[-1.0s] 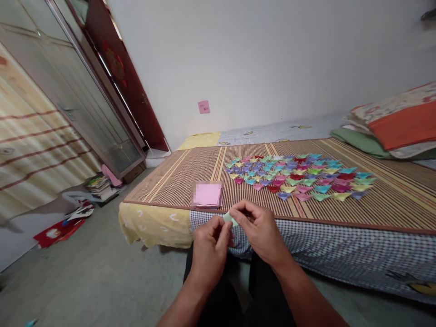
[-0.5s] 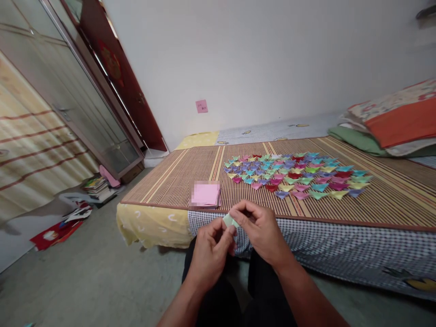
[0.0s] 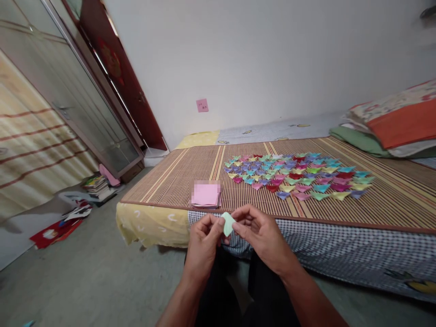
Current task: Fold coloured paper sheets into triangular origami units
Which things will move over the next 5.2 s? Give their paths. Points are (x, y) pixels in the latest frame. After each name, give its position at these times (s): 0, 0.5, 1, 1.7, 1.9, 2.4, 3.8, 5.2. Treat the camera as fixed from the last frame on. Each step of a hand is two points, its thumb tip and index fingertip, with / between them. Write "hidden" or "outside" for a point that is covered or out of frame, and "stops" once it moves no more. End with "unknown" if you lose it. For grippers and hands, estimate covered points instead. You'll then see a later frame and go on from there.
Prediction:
light green origami paper: (228, 223) (229, 225) (227, 223) (228, 224) (228, 222) (227, 221) (226, 213) (226, 217)
left hand: (225, 216)/(223, 233) (227, 220)/(226, 225) (225, 226)/(226, 219) (227, 220)/(227, 226) (225, 218)/(224, 223) (226, 218)/(225, 225) (223, 214)/(224, 214) (224, 213)/(219, 212)
right hand: (231, 223)/(232, 220) (234, 223)/(232, 222) (230, 230)/(229, 222) (231, 224)/(233, 228) (233, 222)/(235, 228) (230, 220)/(236, 227) (232, 213)/(232, 217) (229, 213)/(234, 214)

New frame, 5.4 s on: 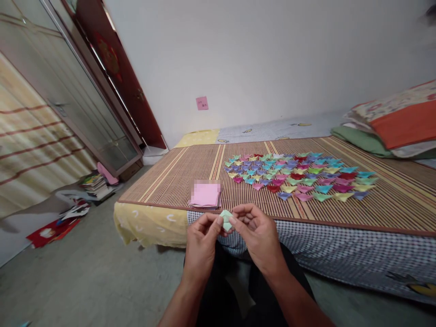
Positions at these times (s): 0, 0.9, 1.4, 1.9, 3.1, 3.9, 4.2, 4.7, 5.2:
light green origami paper: (226, 220) (228, 227) (229, 223) (228, 221) (227, 221) (231, 221) (238, 222) (248, 227) (248, 223)
left hand: (224, 215)/(226, 225) (231, 225)/(223, 228) (231, 223)/(228, 218) (230, 223)/(229, 222) (229, 222)/(226, 224) (232, 223)/(231, 230) (242, 224)/(237, 230) (251, 226)/(243, 239) (252, 224)/(243, 236)
right hand: (228, 216)/(233, 215) (228, 221)/(232, 229) (234, 224)/(236, 230) (235, 221)/(233, 226) (232, 223)/(234, 230) (234, 219)/(238, 233) (243, 220)/(246, 233) (251, 227)/(253, 243) (252, 224)/(253, 239)

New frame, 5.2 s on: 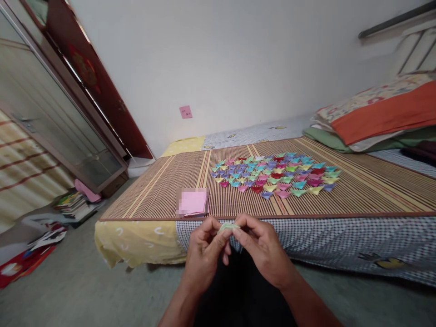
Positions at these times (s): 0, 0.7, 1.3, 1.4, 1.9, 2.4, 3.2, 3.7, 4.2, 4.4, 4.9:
light green origami paper: (230, 227) (227, 223) (232, 229) (232, 230) (231, 233) (235, 240) (236, 231) (241, 231) (239, 230) (238, 232) (236, 224)
left hand: (232, 227)/(226, 240) (225, 224)/(225, 225) (233, 231)/(232, 232) (232, 230)/(232, 231) (233, 230)/(230, 234) (235, 231)/(237, 242) (229, 231)/(236, 232) (236, 235)/(245, 236) (236, 232)/(243, 238) (235, 232)/(240, 238) (234, 226)/(236, 226)
right hand: (233, 228)/(235, 242) (233, 225)/(232, 235) (237, 228)/(239, 234) (237, 229)/(239, 236) (238, 231)/(237, 237) (237, 227)/(239, 237) (249, 224)/(244, 225) (248, 222)/(245, 228) (246, 223)/(242, 231) (244, 224)/(241, 234) (240, 223)/(246, 233)

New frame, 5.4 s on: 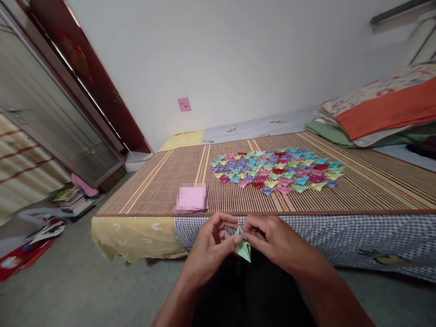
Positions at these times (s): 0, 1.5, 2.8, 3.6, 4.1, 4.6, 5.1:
light green origami paper: (243, 246) (239, 231) (236, 232) (233, 227) (235, 226) (241, 226) (241, 225)
left hand: (244, 232)/(237, 225) (236, 229)/(239, 235) (230, 228)/(235, 237) (227, 227)/(233, 231) (228, 229)/(236, 230) (234, 232)/(242, 233) (231, 229)/(239, 230)
right hand: (243, 232)/(250, 242) (248, 228)/(248, 237) (244, 222)/(243, 232) (245, 223)/(245, 231) (245, 224)/(244, 227) (251, 222)/(248, 227) (253, 223)/(249, 226)

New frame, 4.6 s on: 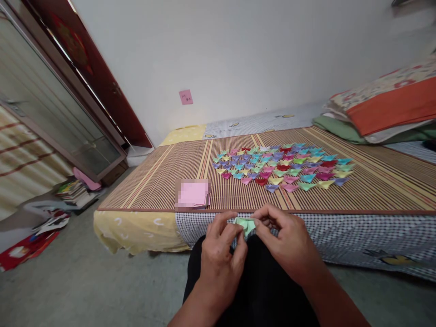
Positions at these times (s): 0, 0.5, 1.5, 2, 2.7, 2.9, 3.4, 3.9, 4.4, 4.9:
light green origami paper: (245, 225) (246, 224) (242, 227) (236, 232) (263, 229) (267, 228) (240, 210) (231, 178) stops
left hand: (238, 231)/(246, 233) (235, 228)/(243, 229) (235, 222)/(237, 216) (226, 208)/(245, 216) (225, 224)/(229, 230) (224, 226)/(228, 232) (234, 232)/(238, 236) (235, 225)/(239, 229) (235, 228)/(240, 232) (236, 228)/(240, 232)
right hand: (257, 221)/(253, 226) (259, 222)/(254, 226) (249, 223)/(248, 230) (246, 230)/(244, 237) (270, 224)/(271, 231) (272, 224)/(274, 231) (246, 205)/(245, 211) (235, 177)/(232, 179) (234, 177)/(232, 181) (243, 170)/(240, 168)

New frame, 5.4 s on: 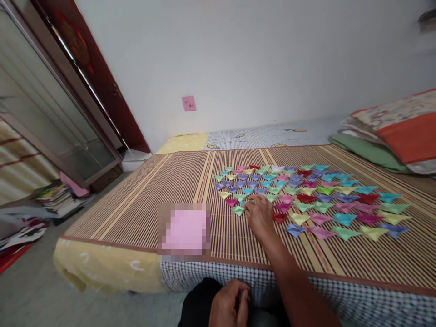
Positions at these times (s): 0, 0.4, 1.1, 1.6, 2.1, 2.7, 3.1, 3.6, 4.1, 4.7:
pink square paper sheet: (187, 229) (187, 229) (187, 229) (187, 229) (187, 229) (190, 227) (190, 226) (191, 225) (161, 204) (256, 194)
left hand: (243, 291)/(251, 298) (243, 292)/(250, 299) (241, 291)/(250, 297) (185, 244)/(188, 232) (190, 247)/(192, 234) (189, 244)/(191, 235) (190, 240)/(191, 235) (188, 236)/(191, 234) (159, 210)/(160, 214) (241, 203)/(251, 201)
right hand: (248, 208)/(243, 210) (247, 208)/(242, 210) (237, 206)/(234, 206) (227, 241)/(226, 247) (234, 244)/(232, 249) (234, 245)/(232, 249) (235, 245)/(232, 249) (235, 245)/(232, 249) (231, 244)/(231, 249) (259, 187)/(250, 186)

